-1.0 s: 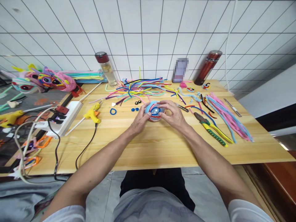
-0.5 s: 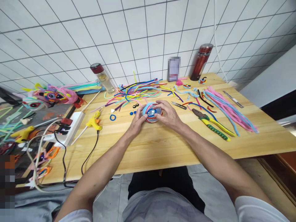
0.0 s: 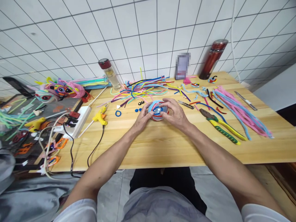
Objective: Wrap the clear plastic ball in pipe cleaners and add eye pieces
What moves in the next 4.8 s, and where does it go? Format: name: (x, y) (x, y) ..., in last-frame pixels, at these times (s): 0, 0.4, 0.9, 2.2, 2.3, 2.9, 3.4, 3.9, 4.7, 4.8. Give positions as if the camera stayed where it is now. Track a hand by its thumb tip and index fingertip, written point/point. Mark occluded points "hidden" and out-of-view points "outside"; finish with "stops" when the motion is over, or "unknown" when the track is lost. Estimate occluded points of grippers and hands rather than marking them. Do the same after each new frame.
left hand: (153, 111)/(154, 103) (154, 113)/(154, 102) (154, 114)/(154, 102) (154, 113)/(155, 101) (154, 113)/(155, 101) (155, 115)/(156, 101) (156, 117)/(156, 101) (155, 114)/(156, 102) unknown

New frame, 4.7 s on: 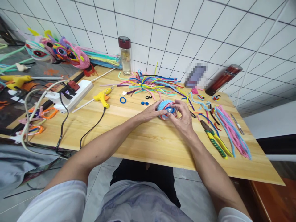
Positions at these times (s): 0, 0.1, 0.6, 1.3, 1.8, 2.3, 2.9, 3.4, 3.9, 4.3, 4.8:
clear plastic ball wrapped in pipe cleaners: (166, 109) (166, 109) (168, 109) (171, 110) (163, 85) (107, 51) (152, 93) (166, 112) (164, 109) stops
blue pipe cleaner ring: (169, 110) (169, 111) (166, 110) (166, 111) (155, 84) (92, 49) (150, 93) (157, 110) (154, 104) (152, 104) (148, 106)
blue pipe cleaner ring: (123, 100) (123, 100) (123, 100) (123, 100) (123, 100) (123, 100) (181, 103) (175, 112) (173, 109) (173, 109) (171, 111)
right hand: (168, 113)/(170, 107) (168, 113)/(170, 108) (168, 115)/(171, 105) (171, 116)/(172, 106) (176, 104)/(174, 101) (126, 100)/(124, 102) (182, 97)/(182, 99) (175, 107)/(170, 109) (175, 108)/(170, 104) (172, 113)/(170, 104) (171, 114)/(169, 107)

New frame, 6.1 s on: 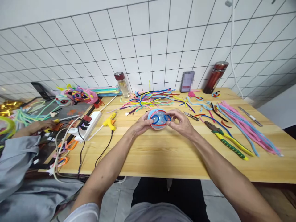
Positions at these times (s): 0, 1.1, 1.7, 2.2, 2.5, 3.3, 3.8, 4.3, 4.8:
blue pipe cleaner ring: (155, 118) hidden hidden (168, 128) (168, 128) (173, 118) (178, 117) (179, 121) (180, 121)
blue pipe cleaner ring: (168, 118) (162, 122) (162, 122) (171, 117) hidden hidden (186, 124) stops
left hand: (153, 121)/(157, 112) (159, 124)/(159, 114) (157, 126)/(160, 114) (157, 124)/(159, 113) (154, 119)/(154, 111) (155, 118)/(155, 110) (159, 120)/(157, 111) (160, 120)/(158, 112) (171, 129)/(166, 119)
right hand: (167, 122)/(164, 116) (163, 125)/(159, 119) (164, 124)/(160, 120) (173, 115)/(172, 115) (179, 120)/(177, 120) (173, 122)/(174, 119) (176, 117)/(173, 114) (176, 122)/(175, 121) (176, 122)/(174, 121)

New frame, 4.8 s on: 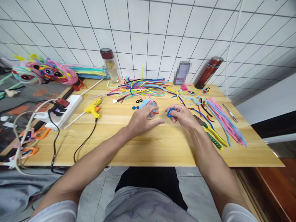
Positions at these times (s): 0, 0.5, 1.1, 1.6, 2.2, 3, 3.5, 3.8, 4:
blue pipe cleaner ring: (172, 113) (176, 109) (165, 116) stops
left hand: (162, 120)/(158, 109) (162, 122)/(154, 128) (147, 106)/(141, 97) (153, 111)/(146, 98) (153, 112)/(145, 99) (153, 114)/(147, 99) stops
right hand: (168, 113)/(166, 112) (172, 110)/(171, 107) (166, 115)/(165, 112) (155, 125)/(155, 125) (166, 109)/(167, 109) (168, 106)/(167, 105) (257, 156)/(255, 163) (257, 201)/(240, 183) (244, 191)/(248, 189)

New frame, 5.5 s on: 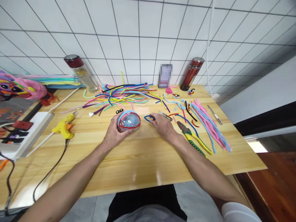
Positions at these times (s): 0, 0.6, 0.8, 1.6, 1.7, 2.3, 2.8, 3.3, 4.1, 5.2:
clear plastic ball wrapped in pipe cleaners: (129, 122) (135, 117) (136, 119) (137, 121) (136, 121) (138, 121) (139, 119) stops
blue pipe cleaner ring: (149, 118) (148, 110) (142, 117) (136, 124) (136, 124) (137, 123) stops
left hand: (133, 129)/(123, 112) (140, 123)/(131, 107) (141, 126)/(133, 109) (142, 129)/(137, 111) (143, 130)/(137, 111) (133, 122)/(137, 111) (133, 124)/(136, 112) (132, 124)/(133, 113) (132, 124)/(130, 112) (131, 125)/(128, 112)
right hand: (150, 121)/(147, 116) (149, 115)/(144, 106) (144, 121)/(140, 113) (140, 127)/(136, 121) (141, 127)/(135, 121) (143, 125)/(136, 120) (142, 125)/(138, 120) (142, 125)/(139, 119) stops

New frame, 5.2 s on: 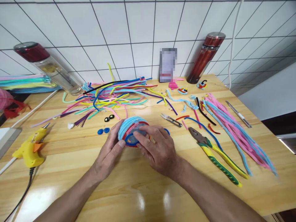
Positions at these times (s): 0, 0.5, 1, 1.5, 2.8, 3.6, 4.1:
clear plastic ball wrapped in pipe cleaners: (133, 131) (133, 131) (133, 132) (133, 132) (130, 134) (130, 135) (130, 137)
left hand: (122, 141)/(119, 121) (123, 141)/(120, 121) (124, 141)/(123, 120) (124, 140)/(124, 121) (126, 138)/(129, 117) stops
right hand: (140, 143)/(134, 134) (140, 143)/(133, 135) (141, 144)/(131, 136) (140, 143)/(132, 135) (137, 141)/(131, 132) (136, 142)/(131, 133) (136, 143)/(126, 135)

